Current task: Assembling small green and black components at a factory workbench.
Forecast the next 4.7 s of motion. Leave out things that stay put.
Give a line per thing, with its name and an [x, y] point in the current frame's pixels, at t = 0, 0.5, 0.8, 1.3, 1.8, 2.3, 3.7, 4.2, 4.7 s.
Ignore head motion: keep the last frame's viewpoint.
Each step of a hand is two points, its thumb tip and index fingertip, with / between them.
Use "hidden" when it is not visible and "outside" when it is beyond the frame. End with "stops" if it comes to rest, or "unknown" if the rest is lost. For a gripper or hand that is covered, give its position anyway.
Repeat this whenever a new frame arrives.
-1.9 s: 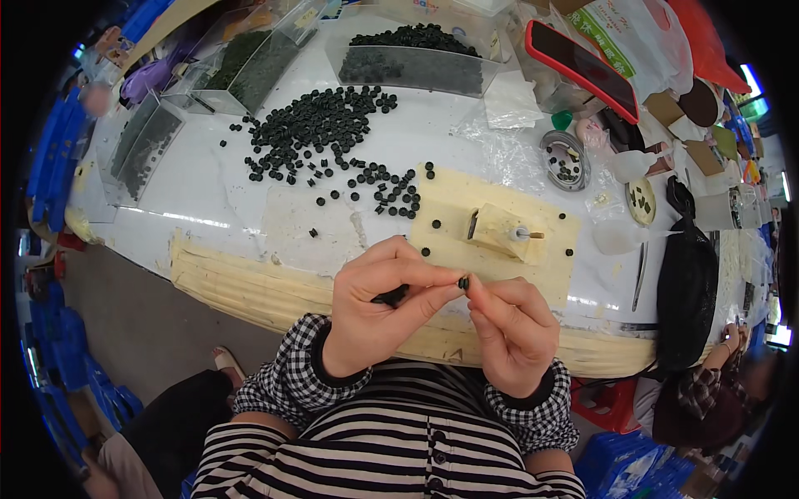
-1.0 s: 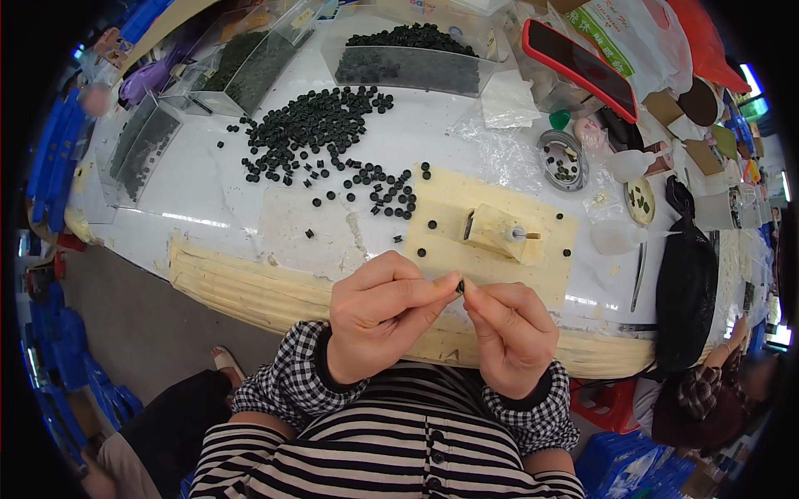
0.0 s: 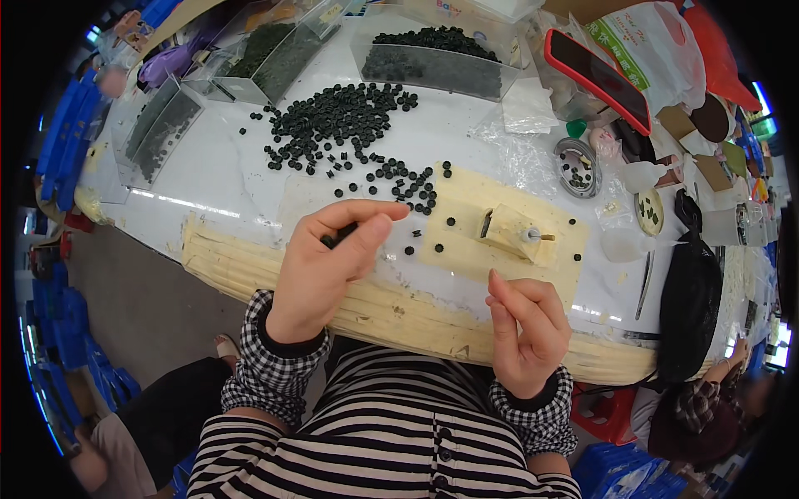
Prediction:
small black round component: hidden hidden [453, 268] [473, 284] [474, 271] [494, 280] [470, 257] [478, 268] hidden
handful of small black components: [340, 235] [391, 274] [403, 290] [426, 304] [435, 303] [428, 292] [421, 293] [420, 302] hidden
thin applicator pin with brown handle: [546, 237] [546, 237] [546, 237] [546, 237] [546, 237] [546, 237] [566, 243] [520, 264] [514, 263]
left hand: [375, 226]/[394, 213] [384, 236]/[427, 222] [398, 249]/[444, 238] [432, 254]/[475, 271] [459, 260]/[479, 275] [442, 248]/[476, 258] [453, 256]/[473, 260] [463, 265]/[484, 265] unknown
right hand: [490, 301]/[493, 275] [476, 298]/[479, 270] [458, 282]/[460, 252] [476, 294]/[480, 262] [487, 291]/[499, 261] [490, 290]/[503, 267] [564, 256]/[576, 242] [545, 261]/[537, 253] [528, 259]/[529, 251]

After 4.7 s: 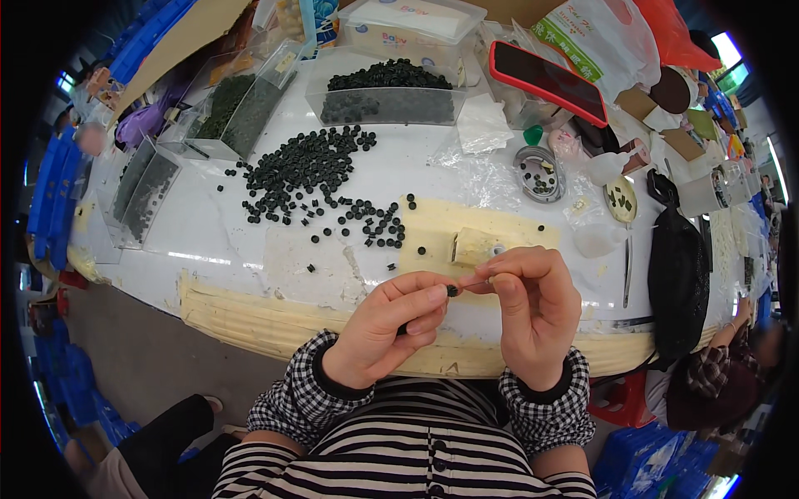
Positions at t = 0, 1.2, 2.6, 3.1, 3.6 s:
thin applicator pin with brown handle: [481, 282] [510, 254] stops
right hand: [493, 276]/[494, 268] [475, 317]/[476, 289] [458, 322]/[458, 290] stops

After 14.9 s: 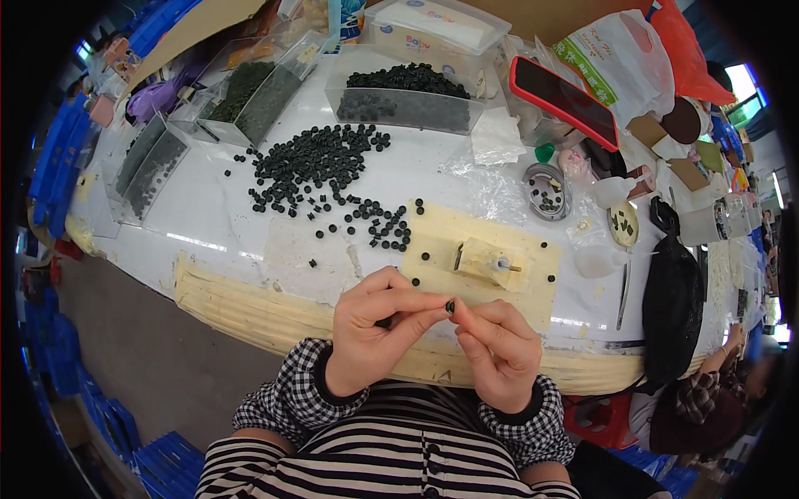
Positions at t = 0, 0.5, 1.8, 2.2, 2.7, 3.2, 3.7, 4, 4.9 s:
small black round component: [449, 306] [450, 306] [452, 305] [451, 305] [452, 302] [451, 305] [463, 296] [463, 298] [455, 304]
left hand: [438, 315]/[445, 294] [437, 313]/[444, 292] [439, 313]/[448, 294] [439, 313]/[447, 294] [440, 315]/[445, 297] [439, 311]/[447, 292] [444, 319]/[459, 289] [443, 320]/[461, 289] [440, 314]/[451, 291]

